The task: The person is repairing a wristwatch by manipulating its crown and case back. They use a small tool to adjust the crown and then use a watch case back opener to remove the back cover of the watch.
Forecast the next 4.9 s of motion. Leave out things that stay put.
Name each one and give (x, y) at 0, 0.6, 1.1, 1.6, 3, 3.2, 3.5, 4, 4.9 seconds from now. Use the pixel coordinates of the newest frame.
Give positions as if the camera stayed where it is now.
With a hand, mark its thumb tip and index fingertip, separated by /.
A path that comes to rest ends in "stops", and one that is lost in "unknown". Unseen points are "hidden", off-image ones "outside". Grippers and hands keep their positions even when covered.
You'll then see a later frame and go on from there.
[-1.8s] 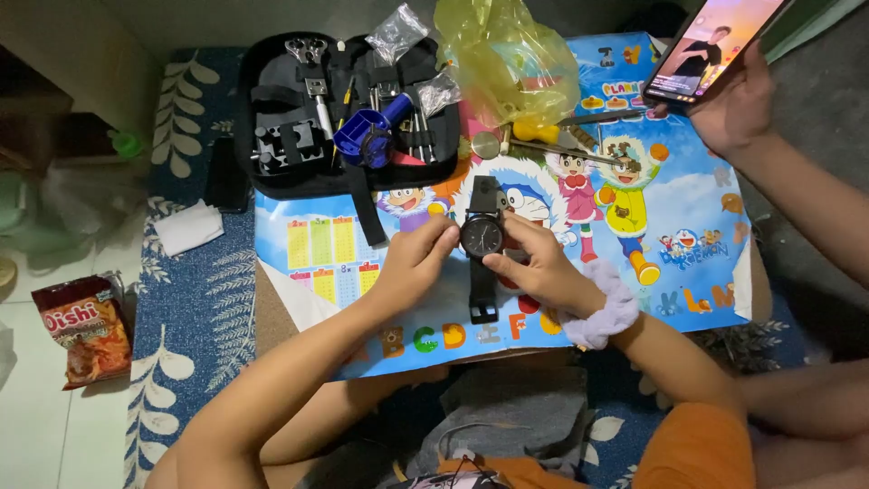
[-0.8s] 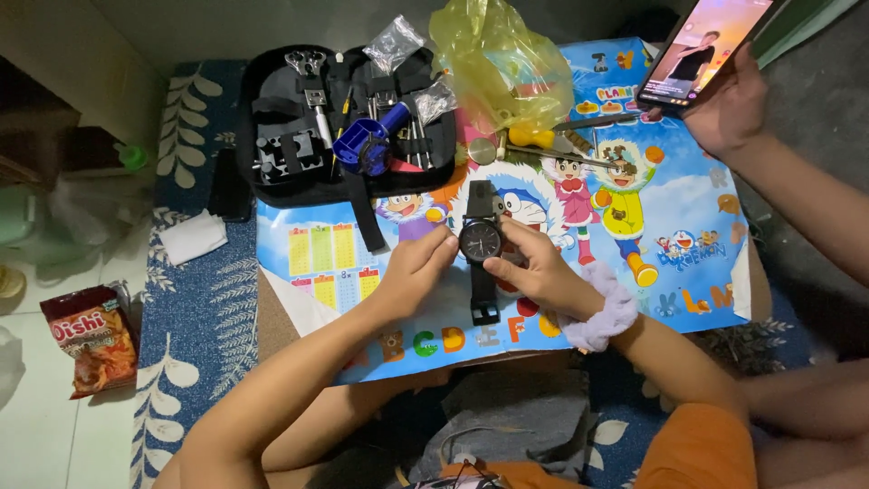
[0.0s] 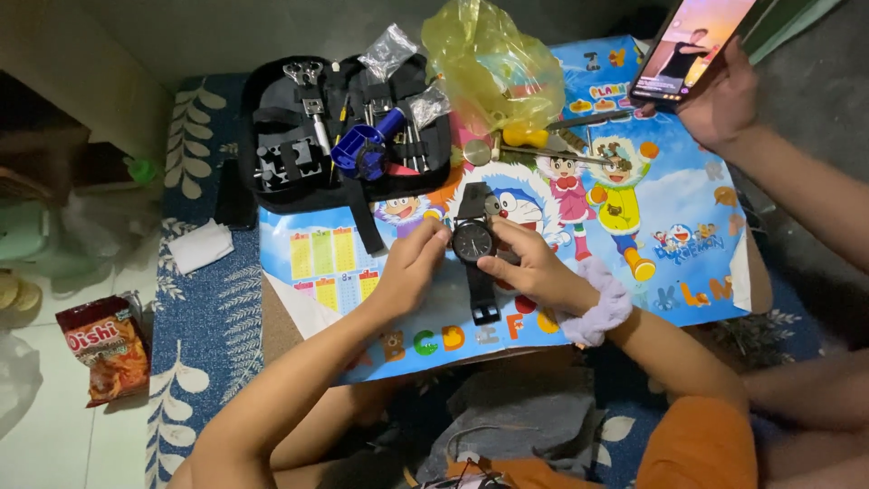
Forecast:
black wristwatch: (472, 242) (472, 242) (473, 239) (471, 239) (499, 283) (499, 283) (497, 279) (490, 251) (456, 222)
left hand: (443, 233)/(452, 244) (447, 236)/(451, 257) (447, 242)/(454, 231) (444, 240)/(450, 239) (488, 314)/(471, 266) (484, 306)/(469, 267) (482, 295)/(468, 273) (468, 261)/(470, 261) (436, 240)/(434, 222)
right hand: (480, 262)/(469, 250) (481, 265)/(467, 251) (480, 258)/(465, 248) (475, 260)/(468, 246) (736, 50)/(676, 39) (740, 49)/(678, 36) (749, 42)/(690, 31) (532, 339)/(538, 305) (454, 216)/(455, 210)

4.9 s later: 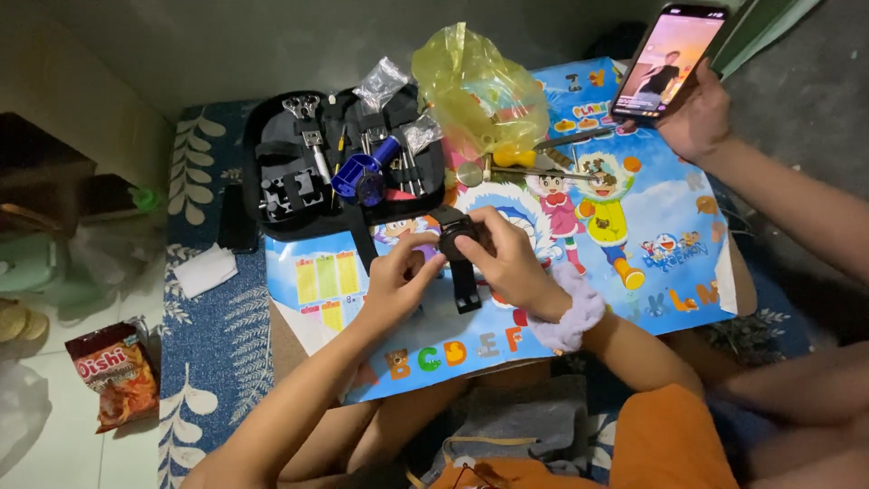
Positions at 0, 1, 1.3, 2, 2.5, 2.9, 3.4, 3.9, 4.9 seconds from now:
black wristwatch: (459, 242) (466, 257) (463, 254) (457, 260) (461, 256) (461, 266) (468, 258) (465, 260) (462, 267)
left hand: (441, 259)/(439, 242) (445, 267)/(448, 257) (440, 259)/(442, 253) (433, 253)/(434, 275) (439, 263)/(438, 254) (445, 273)/(437, 279) (442, 265)/(447, 250) (444, 267)/(441, 256) (443, 267)/(441, 273)
right hand: (457, 236)/(458, 230) (467, 249)/(463, 205) (464, 237)/(458, 231) (455, 242)/(452, 240) (466, 240)/(459, 236) (463, 247)/(453, 244) (472, 234)/(465, 235) (468, 237)/(460, 237) (463, 243)/(455, 243)

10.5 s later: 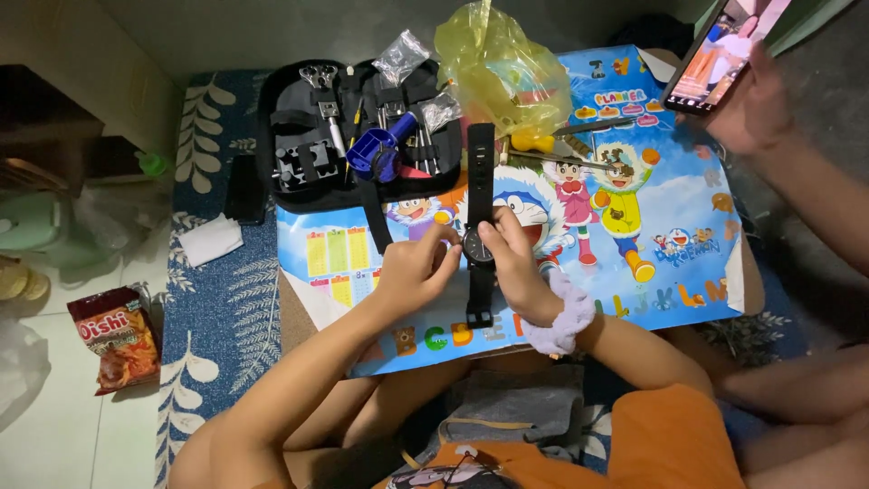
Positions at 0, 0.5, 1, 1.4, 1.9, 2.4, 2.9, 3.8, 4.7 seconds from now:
left hand: (457, 249)/(456, 242) (458, 250)/(456, 244) (457, 248)/(456, 241) (461, 248)/(457, 245) (459, 247)/(455, 249) (462, 253)/(460, 241) (462, 254)/(461, 244) (462, 253)/(458, 249) (461, 248)/(446, 259)

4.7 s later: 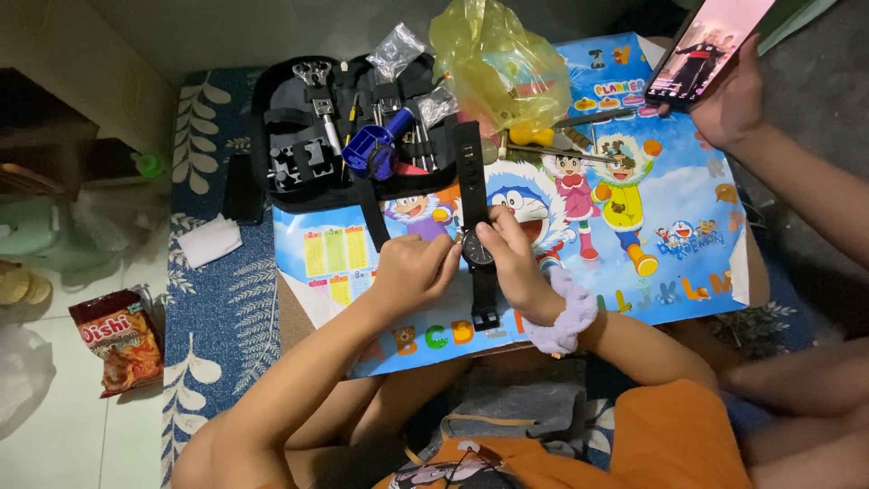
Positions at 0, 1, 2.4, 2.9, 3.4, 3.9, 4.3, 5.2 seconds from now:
left hand: (458, 249)/(444, 260) (461, 252)/(455, 239) (444, 245)/(458, 237) (456, 245)/(454, 254) (461, 245)/(459, 243) (460, 244)/(458, 250) stops

